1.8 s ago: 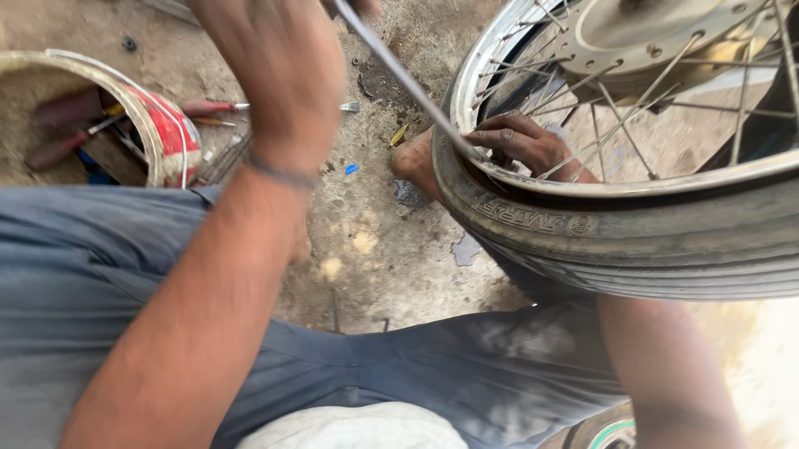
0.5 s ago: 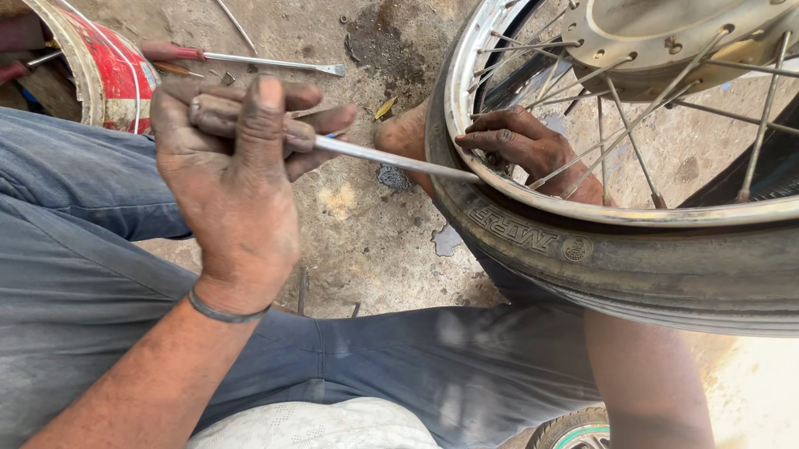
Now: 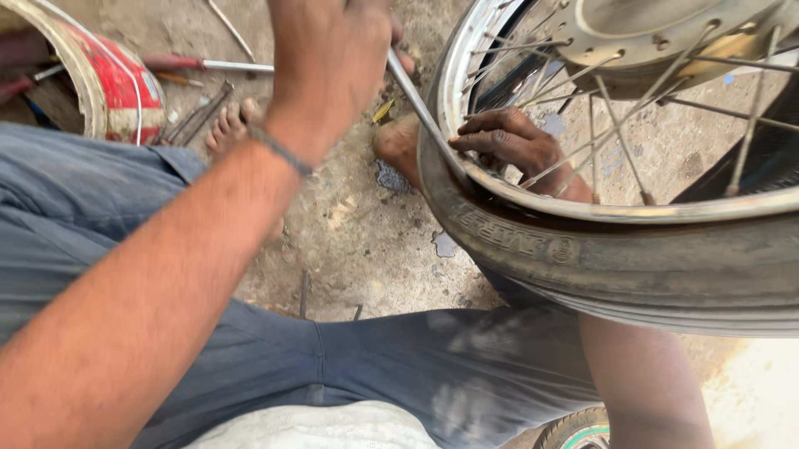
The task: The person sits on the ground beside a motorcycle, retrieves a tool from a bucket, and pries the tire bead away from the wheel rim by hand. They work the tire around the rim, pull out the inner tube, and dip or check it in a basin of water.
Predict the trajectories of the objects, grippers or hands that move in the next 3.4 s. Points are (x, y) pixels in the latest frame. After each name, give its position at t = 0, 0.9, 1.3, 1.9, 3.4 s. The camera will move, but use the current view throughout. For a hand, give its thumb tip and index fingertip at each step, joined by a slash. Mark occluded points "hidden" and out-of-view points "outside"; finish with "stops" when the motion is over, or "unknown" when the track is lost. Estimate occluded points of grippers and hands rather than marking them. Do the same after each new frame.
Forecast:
brown-handled flat screwdriver: (399, 75) (324, 183) (193, 132) (325, 90) (325, 90)
left hand: (384, 9)/(383, 16) (345, 101)/(304, 52) (288, 92)/(288, 74) (506, 207)/(503, 172) (490, 189)/(512, 179)
right hand: (469, 187)/(457, 145) (471, 184)/(463, 141) (469, 183)/(462, 139) (517, 186)/(489, 78) (481, 146)/(479, 92)

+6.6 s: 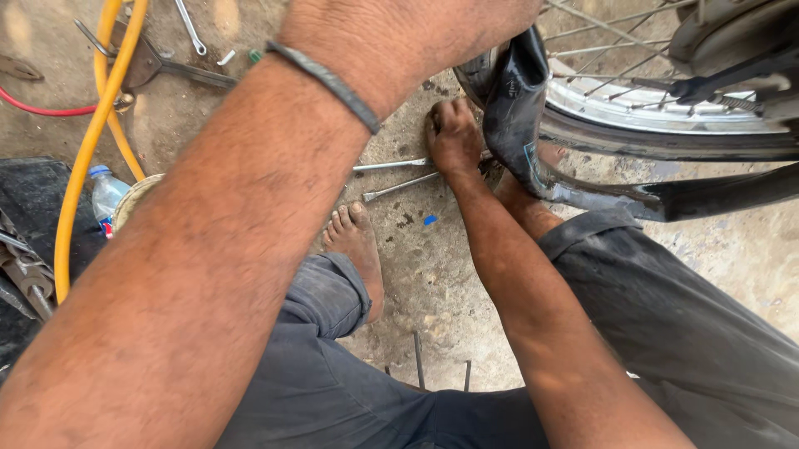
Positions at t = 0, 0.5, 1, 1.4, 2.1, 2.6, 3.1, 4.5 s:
right hand: (427, 116)/(433, 108) (471, 73)/(479, 56) outside outside outside outside outside outside

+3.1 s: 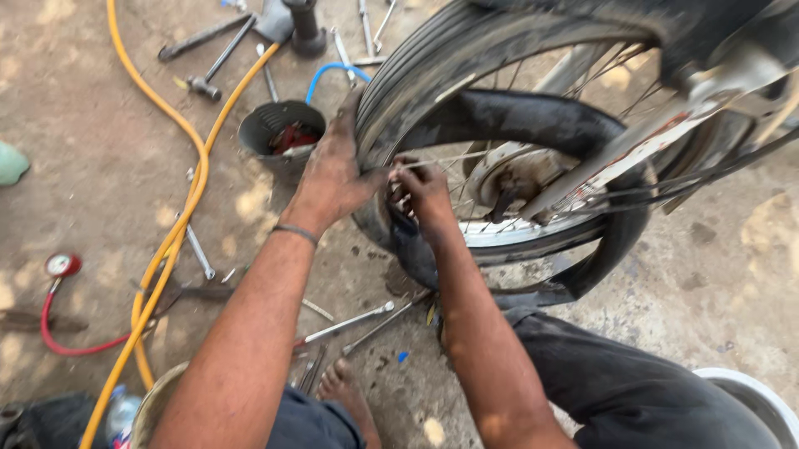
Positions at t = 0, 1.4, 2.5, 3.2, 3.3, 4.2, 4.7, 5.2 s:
right hand: (399, 165)/(395, 175) (399, 167)/(396, 173) (399, 162)/(394, 170) (398, 165)/(394, 172) (400, 166)/(395, 169) (398, 168)/(396, 169) (399, 164)/(400, 157) (401, 164)/(402, 156)

